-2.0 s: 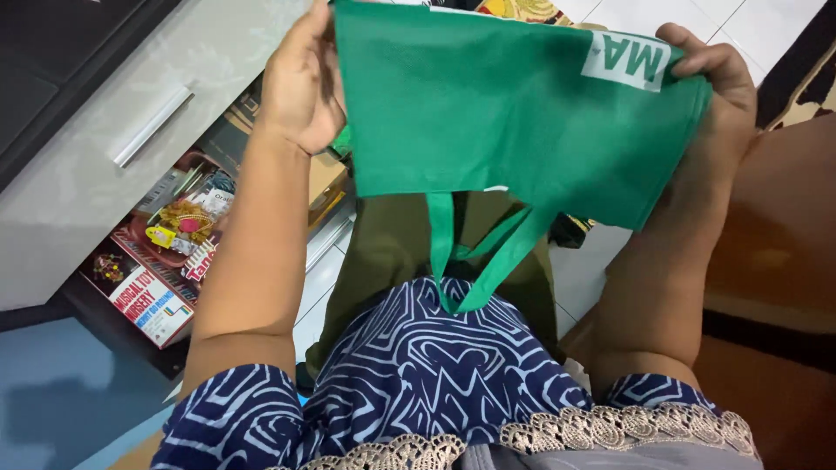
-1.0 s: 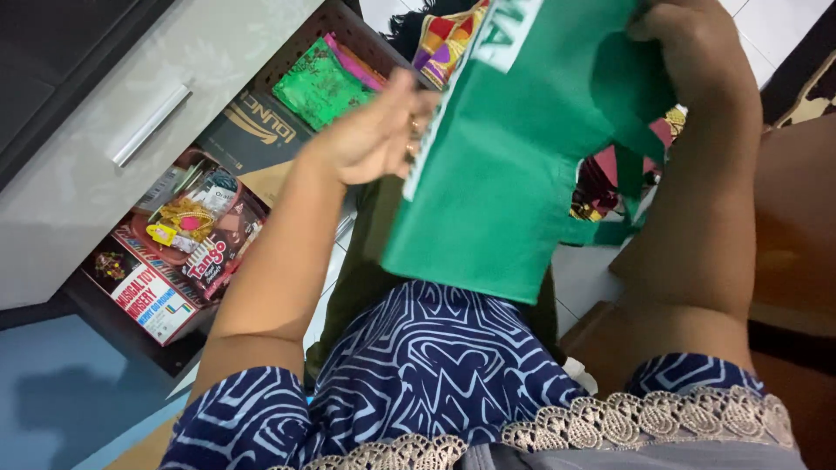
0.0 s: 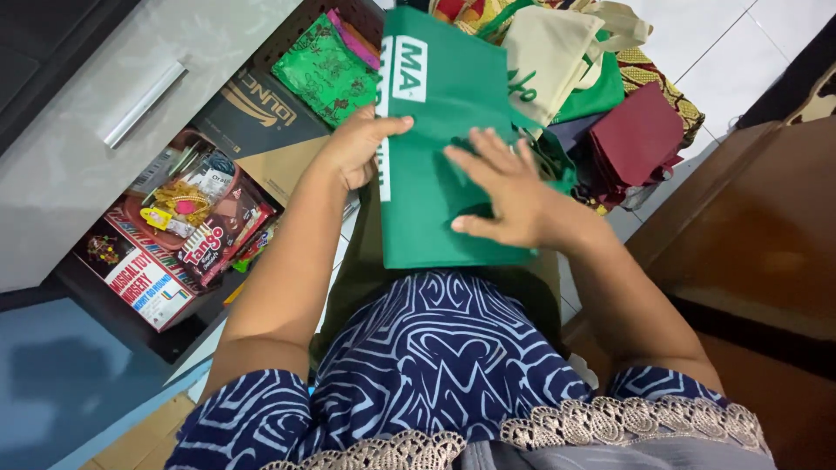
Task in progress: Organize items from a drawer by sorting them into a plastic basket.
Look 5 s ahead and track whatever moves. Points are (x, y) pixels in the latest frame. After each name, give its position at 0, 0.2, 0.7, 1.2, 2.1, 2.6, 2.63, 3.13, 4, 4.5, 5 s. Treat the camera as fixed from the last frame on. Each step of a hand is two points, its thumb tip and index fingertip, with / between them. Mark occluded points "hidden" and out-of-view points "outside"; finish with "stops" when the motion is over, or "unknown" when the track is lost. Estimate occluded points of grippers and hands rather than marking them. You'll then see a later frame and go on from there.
green fabric tote bag with white lettering: (455, 144) (453, 126) (468, 109) (498, 148) (775, 73) (637, 107) (638, 104) (643, 98) stops
green patterned plastic bag: (321, 72) (321, 72) (321, 72) (321, 72) (321, 72) (321, 72) (321, 72) (321, 72) outside outside outside
stack of colourful plastic bags: (355, 42) (355, 42) (355, 42) (355, 42) (355, 42) (355, 42) (355, 42) (355, 42) (331, 69) (324, 67) (328, 74)
left hand: (415, 124)/(414, 110) (408, 111)/(404, 93) (401, 126)/(409, 99) (414, 212)/(445, 106) (378, 65)/(377, 42) (343, 107)/(335, 102) (343, 106)/(334, 101) (355, 93)/(349, 104) (356, 109)/(350, 113) (365, 94)/(357, 111) (366, 116)/(355, 118)
right hand: (453, 230)/(447, 151) (474, 238)/(475, 137) (519, 169)/(519, 138) (549, 151)/(541, 122) (820, 67)/outside (630, 133)/(661, 135) (634, 128)/(665, 126) (625, 133)/(648, 111) outside (392, 78)/(373, 56) (404, 81)/(386, 62)

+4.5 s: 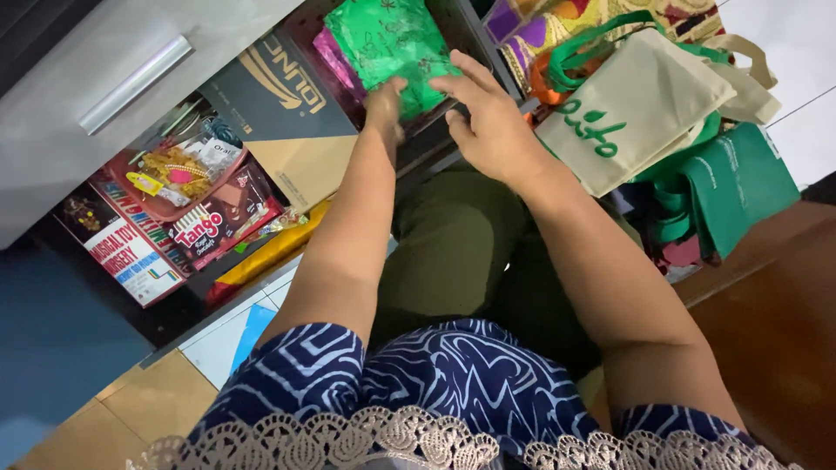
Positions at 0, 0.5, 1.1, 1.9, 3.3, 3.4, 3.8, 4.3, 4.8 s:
green patterned plastic bag: (392, 46) (398, 52) (398, 53) (398, 58) (287, 139) (283, 142) (289, 146) (362, 111) (721, 154)
stack of colourful plastic bags: (366, 59) (369, 62) (368, 63) (368, 67) (297, 152) (293, 154) (297, 156) (418, 145) (696, 172)
left hand: (407, 82)/(391, 91) (402, 102)/(387, 97) (403, 83)/(393, 96) (403, 91)/(382, 106) (291, 172)/(289, 159) (289, 179)/(279, 169) (290, 176)/(265, 178) (338, 152)/(340, 122) (646, 138)/(644, 106)
right hand: (452, 117)/(434, 85) (464, 116)/(448, 88) (462, 118)/(444, 92) (462, 122)/(445, 97) (490, 91)/(480, 59) (485, 93)/(472, 66) (482, 100)/(468, 73) (500, 85)/(486, 71) (804, 148)/(784, 121)

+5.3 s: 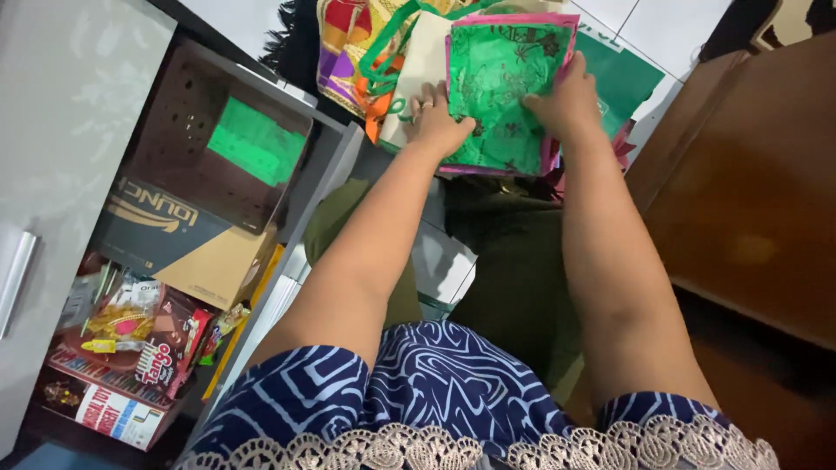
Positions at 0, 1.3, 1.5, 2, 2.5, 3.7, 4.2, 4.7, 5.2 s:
green patterned plastic bag: (506, 94) (496, 99) (496, 99) (520, 87) (535, 98) (371, 92) (338, 112) (245, 130) (228, 133)
stack of colourful plastic bags: (512, 104) (533, 101) stops
left hand: (472, 118)/(440, 81) (272, 155)/(279, 158) (273, 147)/(278, 151) (320, 75)/(292, 53) (418, 122)/(405, 92) (277, 105)/(276, 103) (227, 129)/(245, 119) (250, 162)/(228, 153) (239, 168)/(236, 158)
right hand: (523, 99)/(575, 56) (446, 44)/outside (443, 44)/outside (432, 117)/(484, 33) (471, 99)/(502, 39) (443, 81)/(451, 78) (411, 92)/(457, 96) (295, 121)/(309, 84) (299, 115)/(266, 107)

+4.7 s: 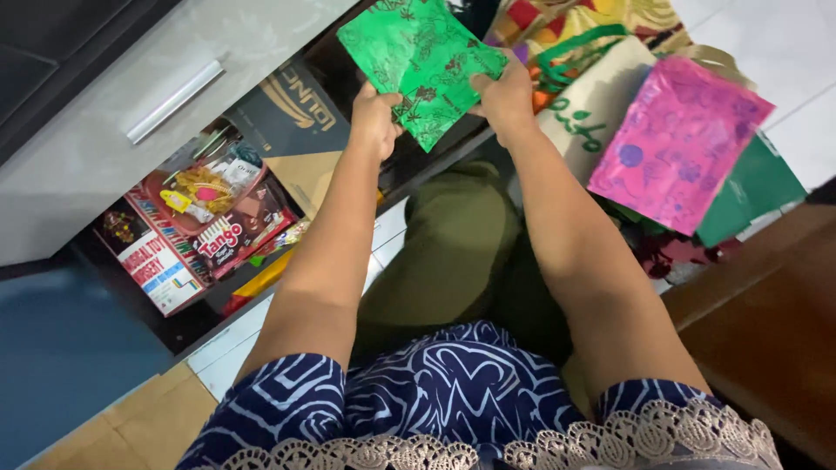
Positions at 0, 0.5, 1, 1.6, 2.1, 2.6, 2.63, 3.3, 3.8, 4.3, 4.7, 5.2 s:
green patterned plastic bag: (422, 63) (396, 63) (395, 77) (398, 83) (396, 79) (397, 86) (397, 86) (397, 86) (397, 86) (397, 86) (397, 86) (390, 89)
left hand: (400, 94)/(376, 79) (377, 97)/(376, 87) (381, 101)/(336, 81) (429, 118)/(391, 77) (449, 79)/(403, 45) (599, 169)/(603, 119) (601, 171)/(603, 123) (596, 154)/(596, 143) (604, 133)/(607, 111) (406, 109)/(398, 93) (340, 206)/(322, 188) (338, 245)/(282, 227)
right hand: (474, 74)/(497, 50) (464, 74)/(438, 54) (456, 97)/(446, 95) (472, 81)/(462, 52) (664, 97)/(676, 67) (634, 141)/(651, 117) (633, 139)/(651, 118) (696, 142)/(737, 119) (677, 123)/(753, 100) (531, 77)/(519, 48) (446, 130)/(439, 134) (446, 117)/(438, 125)

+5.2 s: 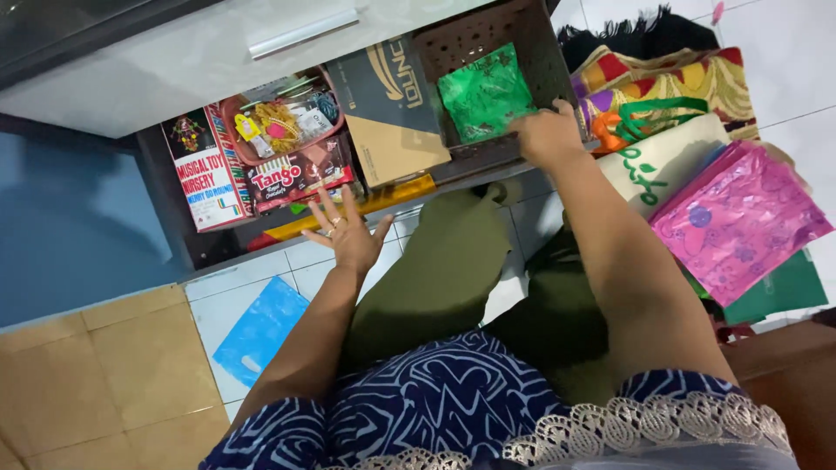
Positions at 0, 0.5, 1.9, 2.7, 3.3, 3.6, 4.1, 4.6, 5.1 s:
green patterned plastic bag: (485, 94) (514, 93) (500, 332) (500, 332) (500, 332) (500, 332) hidden hidden hidden
pink floral plastic bag: (742, 222) (742, 222) (742, 222) (802, 229) (548, 228) (553, 239) (506, 276) (498, 262) (495, 252)
brown perforated plastic basket: (494, 76) (531, 78) (499, 254) (500, 268) stops
left hand: (390, 220)/(344, 187) (390, 214)/(344, 184) (535, 240)/(542, 160) (562, 230)/(551, 162) (499, 240)/(497, 230) (501, 268)/(503, 242) (457, 275)/(436, 198) (475, 308)/(490, 242) (474, 301)/(475, 251)
right hand: (528, 135)/(517, 141) (572, 140)/(564, 146) (631, 349)/(638, 309) (822, 289)/outside (622, 291)/(644, 261) (623, 266)/(620, 258) (569, 286)/(560, 264) (552, 255)/(533, 238) (528, 271)/(532, 246)

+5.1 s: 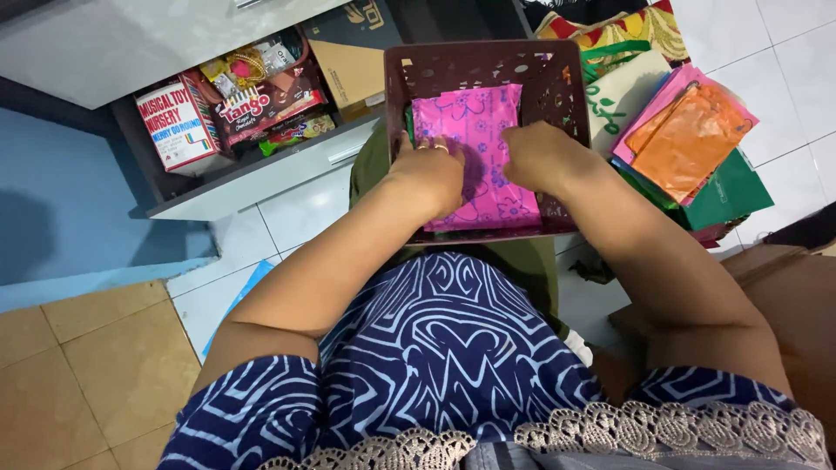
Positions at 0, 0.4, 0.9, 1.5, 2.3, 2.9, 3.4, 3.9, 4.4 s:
orange plastic bag: (688, 138) (688, 138) (688, 138) (690, 136) (687, 143) (691, 73) (531, 80) (511, 83) (557, 76)
brown perforated plastic basket: (489, 141) (489, 141) (489, 141) (489, 147) (498, 142) (505, 148) stops
left hand: (461, 198)/(458, 155) (455, 204)/(443, 185) (465, 208)/(448, 189) (479, 120)/(468, 44) (474, 129)/(471, 45) (514, 92)/(500, 39) (483, 94)/(494, 55) (496, 107)/(519, 66) (456, 97)/(477, 41)
right hand: (510, 167)/(511, 149) (512, 160)/(509, 145) (498, 169)/(488, 144) (669, 145)/(715, 144) (711, 162)/(714, 160) (755, 66)/(787, 39) (564, 91)/(607, 11) (497, 142)/(535, 58) (628, 89)/(632, 25)

